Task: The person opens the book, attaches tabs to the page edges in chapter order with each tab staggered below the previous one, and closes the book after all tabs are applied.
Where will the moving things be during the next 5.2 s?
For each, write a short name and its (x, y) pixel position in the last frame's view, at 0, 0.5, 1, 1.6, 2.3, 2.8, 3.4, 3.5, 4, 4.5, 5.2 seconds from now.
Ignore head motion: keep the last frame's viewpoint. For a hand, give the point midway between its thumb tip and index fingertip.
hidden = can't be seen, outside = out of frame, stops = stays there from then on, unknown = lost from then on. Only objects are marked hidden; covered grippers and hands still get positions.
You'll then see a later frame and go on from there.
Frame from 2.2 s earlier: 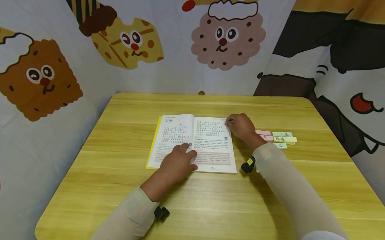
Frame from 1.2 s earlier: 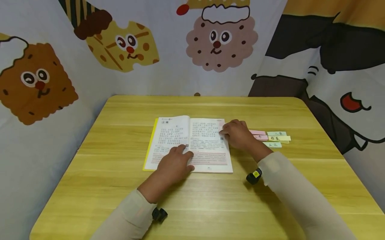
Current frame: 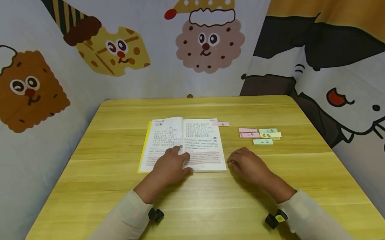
pink index tab: (221, 123) (221, 123) (221, 120) (196, 116) (164, 111) (145, 120) (145, 126) stops
left hand: (191, 166) (192, 166) (191, 165) (180, 141) (184, 152) (182, 159) (182, 159) (183, 159) (192, 165) (193, 166) (192, 163)
right hand: (230, 165) (219, 164) (210, 160) (213, 165) (213, 166) (213, 166) (214, 167) (215, 168) (216, 168) (218, 162) (213, 152)

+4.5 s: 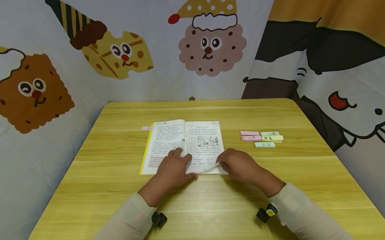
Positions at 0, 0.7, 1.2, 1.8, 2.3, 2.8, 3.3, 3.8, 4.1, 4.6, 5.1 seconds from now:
left hand: (195, 168) (194, 165) (192, 159) (182, 147) (175, 145) (175, 144) (182, 150) (184, 158) (188, 161) (188, 161) unknown
right hand: (220, 165) (215, 154) (218, 155) (215, 169) stops

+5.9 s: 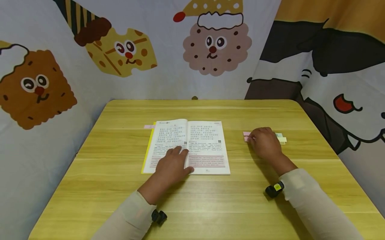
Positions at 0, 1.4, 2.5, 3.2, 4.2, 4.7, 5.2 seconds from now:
pink index tab: (248, 138) (226, 133) (223, 132) (223, 132) hidden hidden (228, 133)
right hand: (250, 139) (225, 131) (221, 132) (221, 133) (220, 134) (222, 139) (227, 148)

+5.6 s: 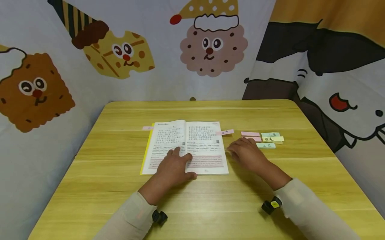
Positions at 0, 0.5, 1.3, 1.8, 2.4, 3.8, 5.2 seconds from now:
pink index tab: (226, 133) (226, 133) (200, 119) (181, 110) (159, 121) (147, 133) (147, 133)
left hand: (195, 168) (193, 167) (187, 155) (179, 143) (182, 149) (189, 160) (190, 160)
right hand: (230, 152) (230, 160) (220, 165) (219, 166) (220, 166) (220, 171) (214, 152)

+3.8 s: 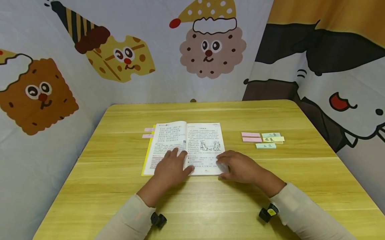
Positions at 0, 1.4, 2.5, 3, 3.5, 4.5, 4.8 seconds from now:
left hand: (190, 161) (191, 160) (175, 148) (176, 148) (178, 152) (177, 159) (177, 159)
right hand: (220, 172) (213, 152) (215, 168) (216, 168) (216, 168) (246, 146) (251, 144)

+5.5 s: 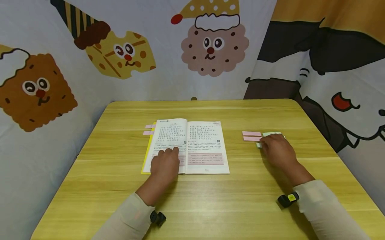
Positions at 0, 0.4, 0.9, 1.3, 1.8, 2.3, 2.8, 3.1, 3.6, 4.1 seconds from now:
pale green index tab: (262, 145) (262, 145) (262, 144) (262, 143) (260, 144) (256, 141) (243, 139) (239, 138) (232, 136) (227, 136)
right hand: (263, 143) (264, 144) (264, 144) (263, 143) (264, 144) (258, 141) (244, 139) (239, 138) (232, 137) (227, 136)

